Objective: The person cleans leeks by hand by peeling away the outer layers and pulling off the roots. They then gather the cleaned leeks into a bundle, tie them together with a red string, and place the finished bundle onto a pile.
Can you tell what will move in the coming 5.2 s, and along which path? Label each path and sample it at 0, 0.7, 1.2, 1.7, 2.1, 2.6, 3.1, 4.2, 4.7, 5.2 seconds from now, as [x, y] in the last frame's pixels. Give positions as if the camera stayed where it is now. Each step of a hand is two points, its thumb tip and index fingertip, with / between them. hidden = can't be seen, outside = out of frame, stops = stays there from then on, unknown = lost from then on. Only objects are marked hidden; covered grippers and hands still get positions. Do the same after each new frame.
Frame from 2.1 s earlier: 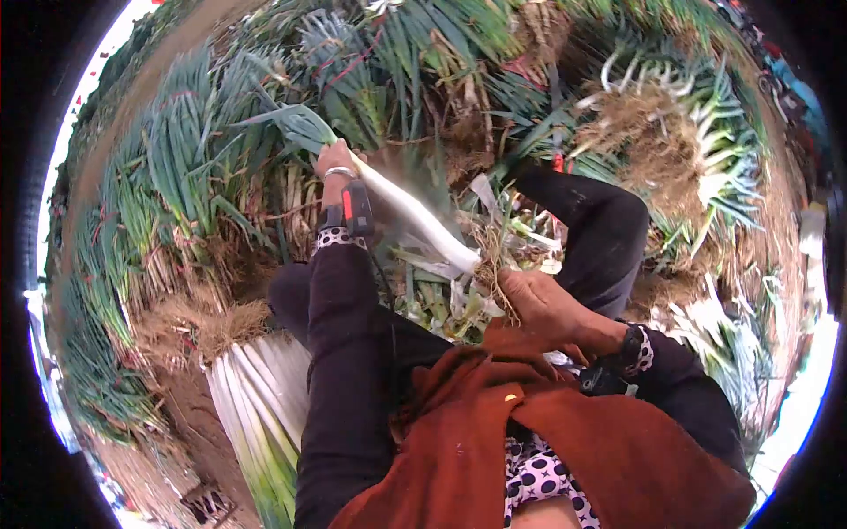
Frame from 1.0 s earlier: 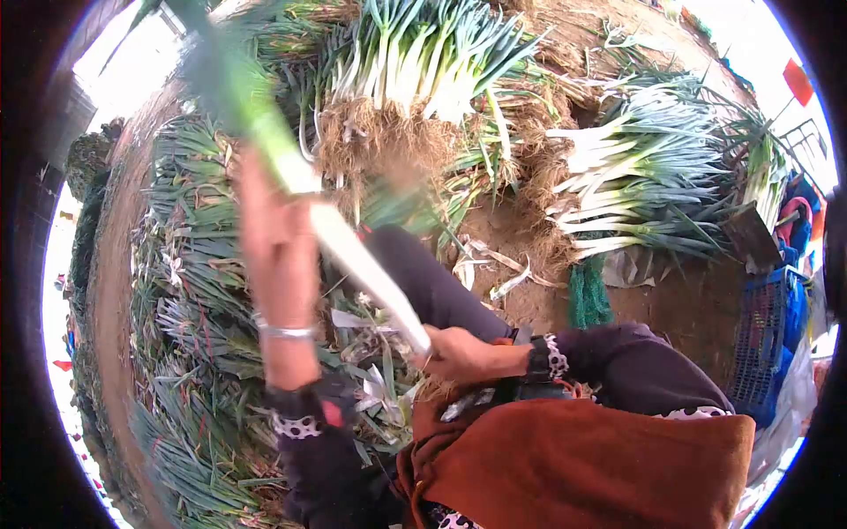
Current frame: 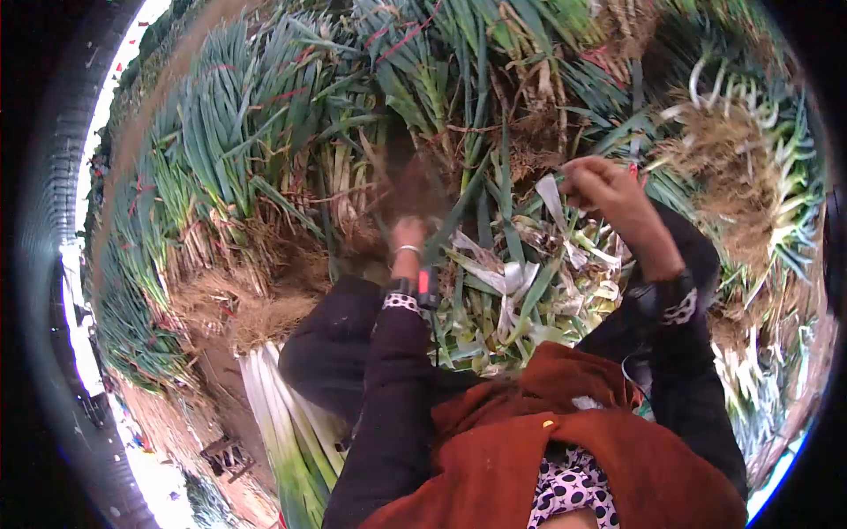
leek: [474, 112] [482, 172] [475, 192] [333, 198] [324, 185] [332, 197] [316, 200] [372, 189] [814, 341] [777, 409]
left hand: [415, 219]/[416, 214] [509, 260]/[494, 251] [451, 172]/[450, 156] [331, 127]/[334, 119] [310, 143]/[314, 125] [351, 154]/[344, 139] [303, 141]/[300, 135] [308, 139]/[310, 143] [822, 259]/[813, 187] [695, 233]/[693, 221]
right hand: [578, 170]/[565, 173] [497, 178]/[490, 184] [484, 176]/[474, 170] [419, 218]/[426, 209] [421, 206]/[438, 174] [385, 198]/[397, 188] [404, 187]/[408, 183] [615, 407]/[619, 387] [596, 380]/[592, 364] unknown

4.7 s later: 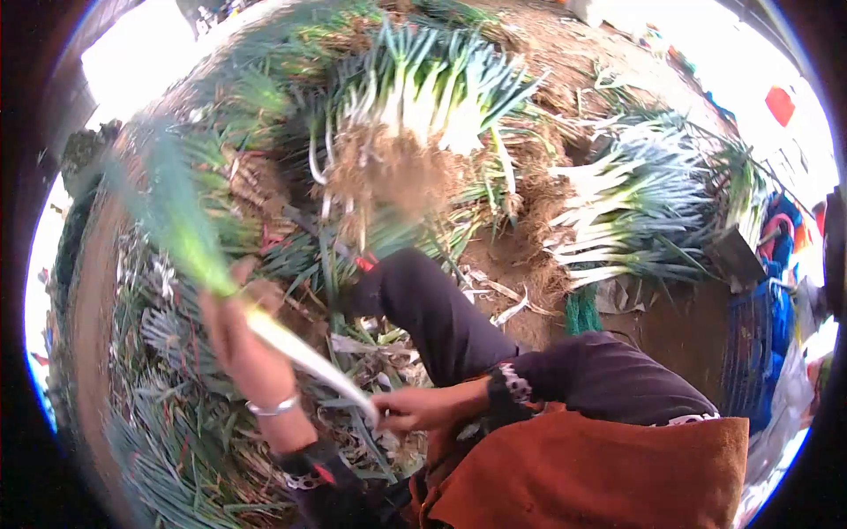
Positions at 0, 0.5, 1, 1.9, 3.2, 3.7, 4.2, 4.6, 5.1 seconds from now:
leek: [258, 321] [624, 151] hidden hidden hidden hidden hidden hidden hidden
leek: hidden hidden hidden [239, 388] [238, 360] [290, 408] [273, 419] [273, 424] [240, 474]
left hand: [229, 294]/[217, 265] [316, 310]/[317, 300] [228, 440]/[224, 432] [228, 496]/[229, 489] [275, 429]/[280, 423] [321, 426]/[319, 419] [314, 438]/[311, 434] [289, 437]/[290, 423] [228, 475]/[230, 474]
right hand: [384, 431]/[379, 425] [614, 95]/[610, 97] [268, 307]/[272, 310] [266, 403]/[272, 394] [285, 391]/[282, 387] [282, 392]/[294, 398] [262, 412]/[263, 413] [267, 421]/[268, 413] [344, 418]/[333, 401]

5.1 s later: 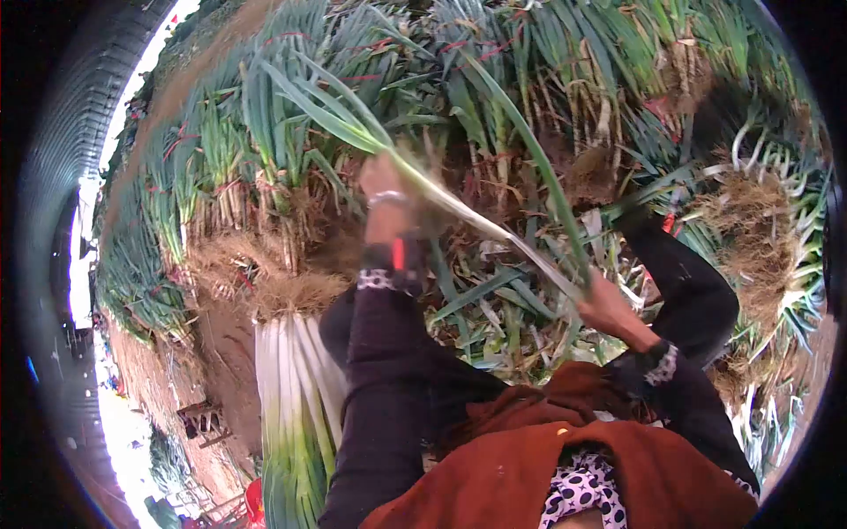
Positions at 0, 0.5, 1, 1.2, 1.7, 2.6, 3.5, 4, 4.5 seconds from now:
leek: [413, 175] [410, 146] [411, 172] [418, 176] [388, 193] [369, 196] [378, 206] [355, 201] [396, 192]
left hand: [390, 154]/[389, 154] [386, 128]/[400, 116] [372, 127]/[396, 109] [381, 129]/[404, 111] [340, 144]/[342, 128] [302, 142]/[354, 105] [305, 156]/[365, 104] [284, 153]/[321, 118] [310, 135]/[334, 158]
right hand: [577, 297]/[585, 273] [462, 201]/[463, 193] [454, 213]/[449, 207] [464, 212]/[455, 217] [498, 205]/[487, 210] [422, 256]/[439, 229] [450, 232]/[456, 227] [488, 297]/[488, 300] [598, 355]/[600, 364]

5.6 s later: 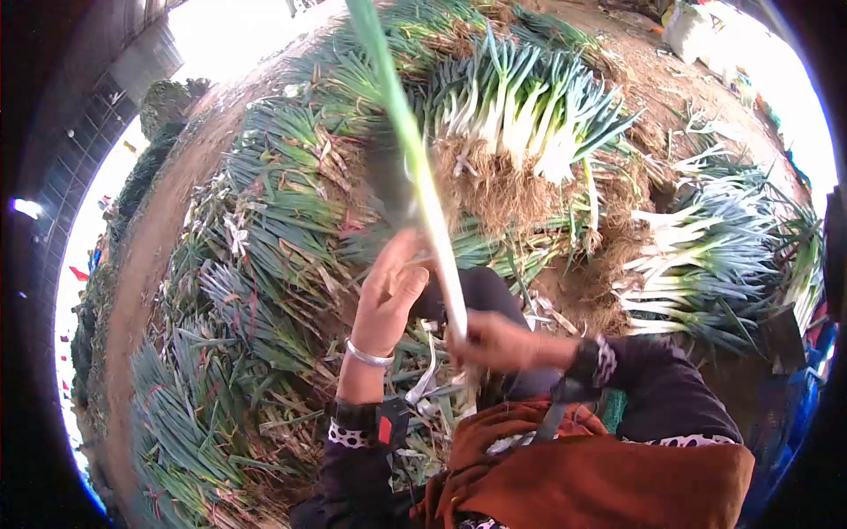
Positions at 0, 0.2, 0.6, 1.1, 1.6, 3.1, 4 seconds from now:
leek: [422, 179] [450, 77] [520, 116] hidden hidden hidden hidden
leek: hidden hidden hidden [300, 271] [283, 299] [279, 393] [232, 472]
left hand: [418, 270]/[411, 232] [370, 303]/[373, 286] [333, 400]/[339, 395] [324, 402]/[329, 396] [312, 407]/[319, 403] [345, 427]/[328, 424] [207, 459]/[211, 459]
right hand: [453, 343]/[455, 343] [445, 166]/[454, 166] [517, 157]/[521, 165] [318, 261]/[330, 258] [309, 324]/[316, 328] [276, 386]/[283, 383] [370, 457]/[369, 449]

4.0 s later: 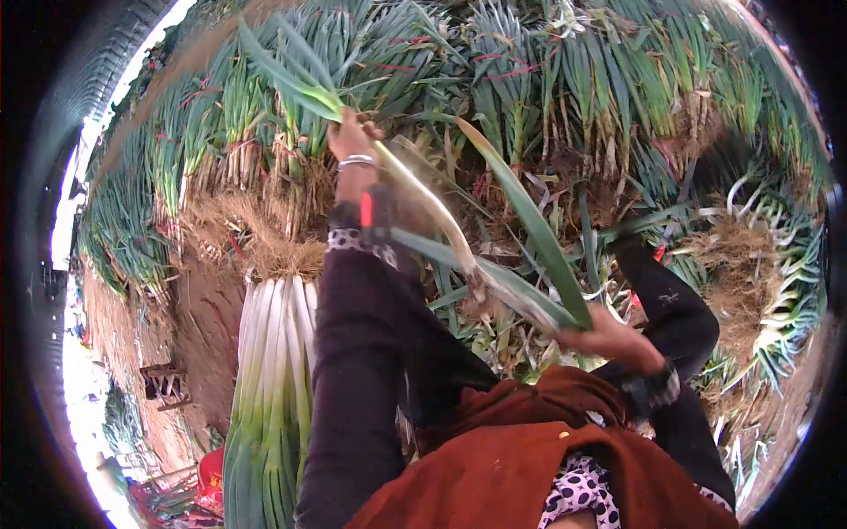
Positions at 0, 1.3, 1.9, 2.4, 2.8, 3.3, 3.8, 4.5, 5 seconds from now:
leek: [386, 156] [409, 147] [538, 122] [813, 268] hidden hidden hidden hidden hidden
leek: hidden hidden hidden hidden hidden [606, 117] [542, 210] [549, 219] [544, 208]
left hand: [348, 107]/[349, 111] [362, 84]/[367, 81] [537, 114]/[546, 106] [565, 172]/[567, 174] [555, 170]/[556, 173] [521, 169]/[525, 171] [536, 250]/[534, 256] [536, 271]/[534, 269] [535, 253]/[566, 263]
right hand: [562, 336]/[556, 321] [554, 316]/[558, 322] [525, 271]/[530, 262] [786, 277]/[783, 273] [749, 211]/[744, 210] [602, 153]/[611, 160] [549, 256]/[540, 266] [557, 209]/[550, 212] [553, 194]/[539, 199]

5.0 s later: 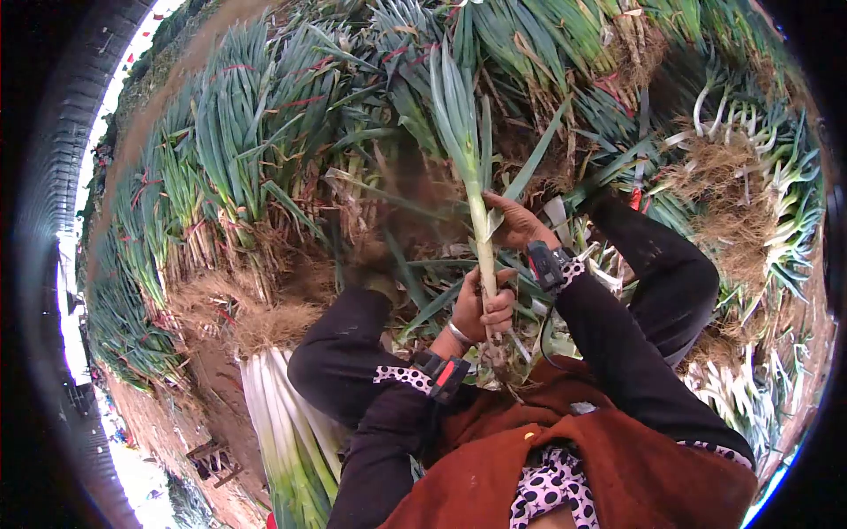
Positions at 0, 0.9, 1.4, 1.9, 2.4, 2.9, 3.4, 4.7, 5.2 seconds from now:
leek: [478, 212] [432, 217] [407, 213] [412, 211] [381, 246] [396, 225] [408, 206] [382, 232] [445, 238]
left hand: [479, 265]/[514, 267] [416, 185]/[419, 178] [359, 186]/[378, 166] [384, 178]/[377, 158] [357, 189]/[364, 183] [336, 170]/[333, 170] [369, 148]/[365, 142] [316, 147]/[327, 154] [392, 153]/[406, 159]
right hand: [486, 190]/[473, 199] [431, 213]/[429, 204] [532, 248]/[539, 225] [435, 234]/[441, 224] [498, 290]/[507, 290] [672, 374]/[658, 387] [471, 283]/[481, 263] [514, 346]/[518, 344] [585, 389]/[581, 396]

